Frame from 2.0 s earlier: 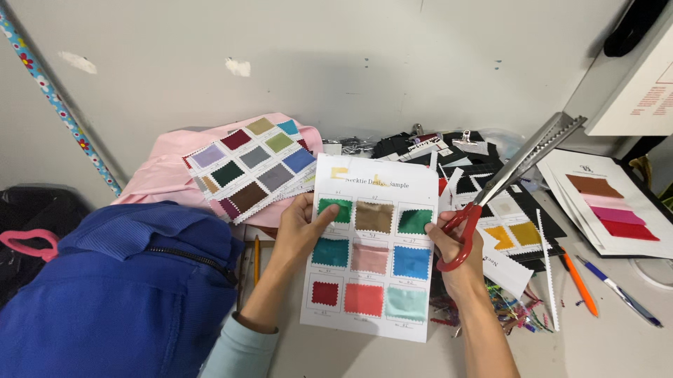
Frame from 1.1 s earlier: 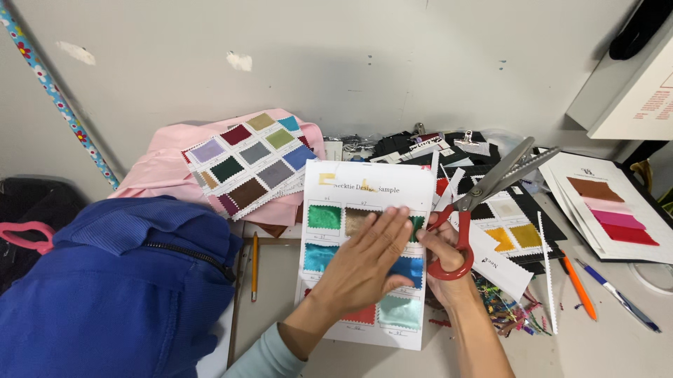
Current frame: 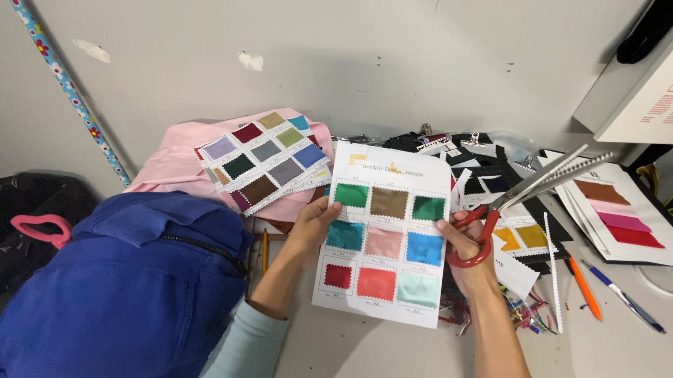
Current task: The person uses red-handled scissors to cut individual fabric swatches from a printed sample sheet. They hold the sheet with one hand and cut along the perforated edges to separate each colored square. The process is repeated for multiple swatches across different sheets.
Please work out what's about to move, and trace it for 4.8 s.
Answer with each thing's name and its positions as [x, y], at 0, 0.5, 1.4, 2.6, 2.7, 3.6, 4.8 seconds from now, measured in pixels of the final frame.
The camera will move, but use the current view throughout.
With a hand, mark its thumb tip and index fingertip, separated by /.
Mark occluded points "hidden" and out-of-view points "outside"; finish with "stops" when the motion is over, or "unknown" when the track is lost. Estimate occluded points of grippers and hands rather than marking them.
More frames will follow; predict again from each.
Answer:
red-handled pinking shears: [503, 202] [489, 198] [501, 204] [517, 202] [518, 202] [569, 236] [517, 199]
sample sheet with nine satin swatches: [384, 235] [379, 224] [384, 218] [397, 234] [399, 232] [440, 196] [377, 183]
left hand: [342, 202]/[350, 205] [334, 194]/[341, 193] [355, 203]/[352, 206] [356, 208]/[364, 216] [364, 213]/[368, 218] [416, 259]/[416, 232] [320, 196]/[320, 178]
right hand: [431, 224]/[449, 215] [425, 229]/[443, 219] [430, 223]/[451, 216] [452, 223]/[472, 218] [453, 224]/[474, 218] [493, 216]/[518, 221] [452, 227]/[471, 216]

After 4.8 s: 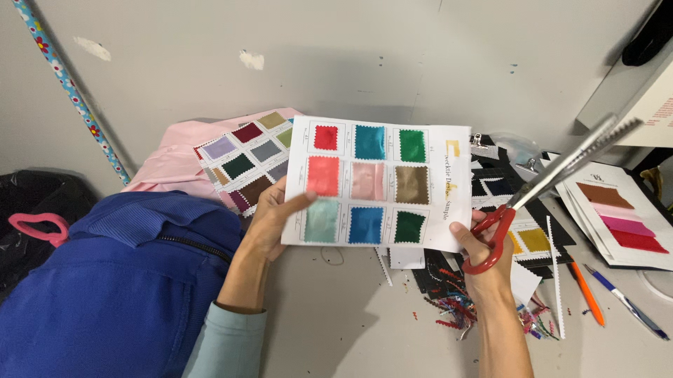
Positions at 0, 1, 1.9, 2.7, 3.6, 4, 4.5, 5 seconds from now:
red-handled pinking shears: [518, 200] [505, 203] [510, 196] [388, 226] [378, 224] stops
sample sheet with nine satin swatches: [376, 182] [372, 165] [363, 162] [227, 133] [286, 138] stops
left hand: [319, 195]/[320, 177] [375, 219]/[358, 191] [362, 214]/[360, 199] [283, 162]/[283, 163] [327, 177]/[328, 167] [326, 177]/[333, 171] [324, 176]/[334, 177] [322, 176]/[333, 177]
right hand: [452, 228]/[472, 217] [444, 221]/[448, 213] [452, 216]/[455, 205] [403, 281]/[380, 252] [399, 277]/[367, 254] [386, 268]/[369, 258] [377, 268]/[375, 267] [372, 270]/[377, 268]

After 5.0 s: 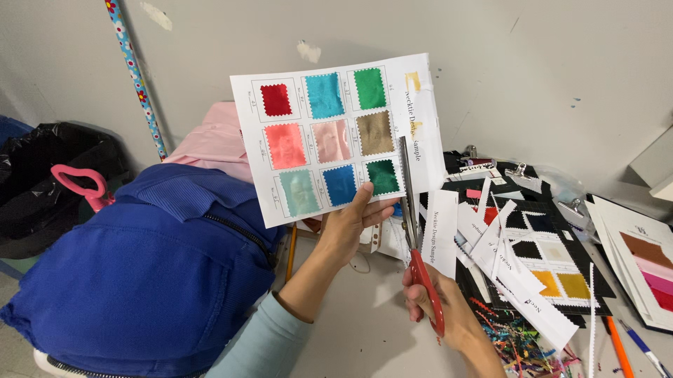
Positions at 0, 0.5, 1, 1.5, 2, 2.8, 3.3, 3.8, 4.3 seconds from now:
sample sheet with nine satin swatches: [336, 140] [336, 139] [335, 140] [334, 138] [340, 142] [358, 147] stops
left hand: [371, 182]/[375, 185] [371, 182]/[377, 185] [371, 184]/[375, 178] [368, 182]/[375, 189] [372, 185]/[380, 192] [384, 194]/[392, 195] [387, 195]/[385, 190] [387, 197]/[383, 184] [385, 194]/[383, 185]
right hand: [402, 287]/[404, 284] [401, 292]/[407, 289] [399, 286]/[407, 288] [407, 285]/[397, 275] [427, 293]/[394, 272] [439, 289]/[397, 267] [436, 287]/[398, 266] [443, 291]/[396, 267] [427, 282]/[398, 273]

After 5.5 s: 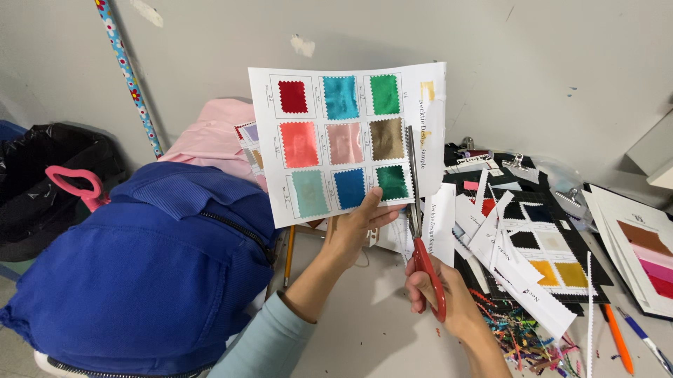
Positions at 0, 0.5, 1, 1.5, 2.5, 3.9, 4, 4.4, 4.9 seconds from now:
red-handled pinking shears: [415, 226] [415, 226] [418, 228] [415, 231] [442, 222] stops
sample sheet with nine satin swatches: [349, 143] [348, 144] [352, 143] [352, 147] [391, 153] [395, 158] stops
left hand: [380, 187]/[384, 186] [379, 189]/[384, 186] [381, 188]/[392, 199] [382, 190]/[386, 194] [402, 206]/[400, 210] [409, 213]/[413, 221] [412, 211]/[413, 227] [410, 211]/[413, 214] [409, 211]/[412, 220]
right hand: [406, 274]/[407, 276] [412, 268]/[402, 273] [437, 283]/[395, 261] [451, 279]/[392, 267] [459, 287]/[406, 250] [454, 280]/[410, 252] [454, 277]/[410, 251] [446, 270]/[412, 257] [435, 264]/[420, 271]

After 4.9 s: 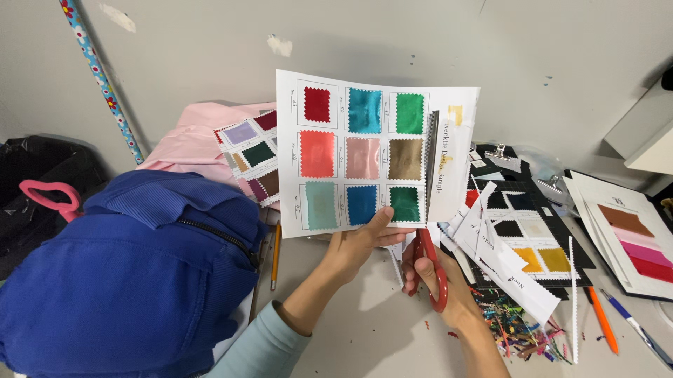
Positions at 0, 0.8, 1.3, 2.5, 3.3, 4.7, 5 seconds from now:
red-handled pinking shears: [426, 218] [425, 217] [424, 217] [436, 215] stops
sample sheet with nine satin swatches: [371, 156] [368, 157] [367, 158] [378, 163] [386, 164] [380, 167] [377, 167]
left hand: [391, 207]/[396, 215] [390, 206]/[393, 219] [390, 205]/[393, 215] [396, 212]/[402, 226] [402, 218]/[412, 220] [403, 218]/[412, 231] [404, 218]/[412, 224]
right hand: [420, 258]/[407, 265] [411, 254]/[411, 267] [407, 255]/[413, 269] [443, 267]/[410, 264] [442, 261]/[418, 257] [421, 249]/[417, 261] [420, 251]/[420, 265]

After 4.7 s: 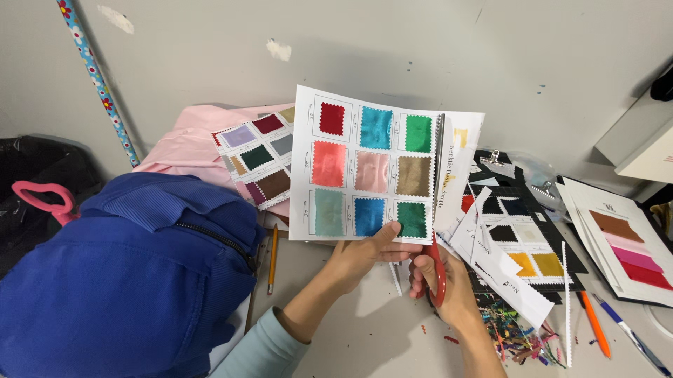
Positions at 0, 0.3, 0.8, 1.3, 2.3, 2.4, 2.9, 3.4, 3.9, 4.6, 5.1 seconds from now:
red-handled pinking shears: [434, 220] [434, 220] [433, 218] [432, 214] [536, 210] [540, 212] [573, 229] [572, 233] [603, 234] [524, 204] [496, 205]
sample sheet with nine satin swatches: [377, 171] [374, 171] [367, 170] [328, 132] [389, 153] [376, 145] [358, 141] [366, 146] [380, 156] [442, 177] [412, 182]
white paper header strip with yellow tape marks: hidden hidden hidden hidden [457, 231] [451, 240] [476, 239] [479, 231] [466, 242] hidden hidden
left hand: [399, 222]/[408, 234] [400, 222]/[408, 228] [397, 219]/[400, 224] [349, 189]/[359, 191] [353, 206]/[357, 202] [345, 203]/[349, 200] [328, 195]/[335, 194] [338, 197]/[341, 188] [347, 196]/[350, 195] [365, 215]/[381, 202] [414, 241]/[416, 212]
right hand: [417, 253]/[413, 265] [416, 254]/[416, 269] [417, 252]/[413, 259] [431, 260]/[420, 263] [470, 231]/[482, 238] [472, 233]/[485, 243] [498, 229]/[516, 241] [501, 241]/[521, 246] [531, 234]/[547, 237] [470, 234]/[478, 249] [449, 236]/[454, 237]

